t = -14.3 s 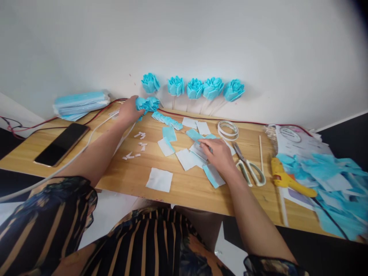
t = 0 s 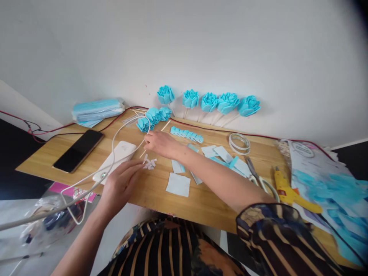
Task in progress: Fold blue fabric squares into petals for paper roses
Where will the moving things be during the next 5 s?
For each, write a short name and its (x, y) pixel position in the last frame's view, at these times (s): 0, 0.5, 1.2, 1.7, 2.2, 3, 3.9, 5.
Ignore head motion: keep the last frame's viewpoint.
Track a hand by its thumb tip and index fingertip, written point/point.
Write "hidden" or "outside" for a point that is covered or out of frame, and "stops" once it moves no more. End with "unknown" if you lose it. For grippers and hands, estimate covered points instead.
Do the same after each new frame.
left hand: (138, 173)/(145, 167) (128, 174)/(136, 168) (125, 163)/(120, 150) (151, 139)/(153, 134) unknown
right hand: (149, 146)/(151, 150) (171, 143)/(157, 144) (218, 201)/(206, 196) (215, 193)/(202, 189) (216, 192)/(205, 188) stops

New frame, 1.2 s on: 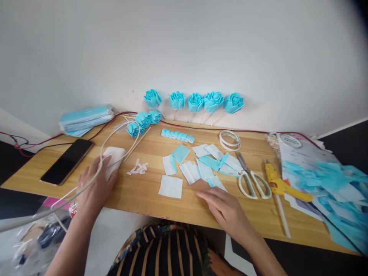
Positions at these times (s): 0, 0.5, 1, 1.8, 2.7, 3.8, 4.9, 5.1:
left hand: (115, 170)/(110, 157) (139, 144)/(142, 138) unknown
right hand: (209, 200)/(196, 195) (205, 191)/(191, 189) (206, 191)/(195, 188) stops

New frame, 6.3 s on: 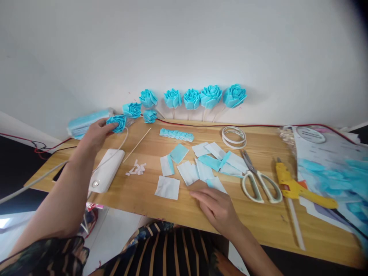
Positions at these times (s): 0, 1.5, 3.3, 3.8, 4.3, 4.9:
blue fabric rose: (117, 123) (97, 107) (145, 117) (145, 118) (143, 118) (141, 116)
blue fabric rose: (132, 110) (142, 126) stops
left hand: (119, 123)/(118, 120) (99, 105)/(100, 100) (137, 111)/(141, 120) (137, 114)/(135, 112) (132, 105)/(137, 110) (142, 117)/(138, 108)
right hand: (201, 196)/(191, 194) (142, 127)/(136, 127) (157, 121)/(150, 117) (165, 118)/(158, 115) (162, 125)/(157, 123) (157, 116)/(151, 110)

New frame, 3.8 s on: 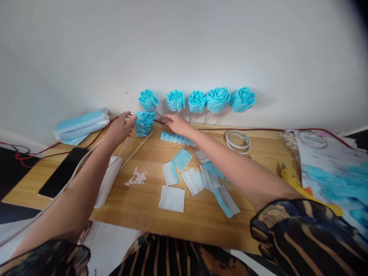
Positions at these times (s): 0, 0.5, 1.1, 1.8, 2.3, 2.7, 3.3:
left hand: (136, 117)/(133, 113) (130, 107)/(135, 111) (142, 120)/(137, 109) (144, 120)/(141, 110) (144, 118)/(140, 108) (144, 118)/(139, 108) (147, 121)/(144, 110)
right hand: (166, 121)/(159, 118) (164, 129)/(158, 127) (157, 119)/(151, 112) (161, 115)/(157, 114) (152, 128)/(153, 130) (151, 126)/(151, 128) (157, 127)/(156, 129)

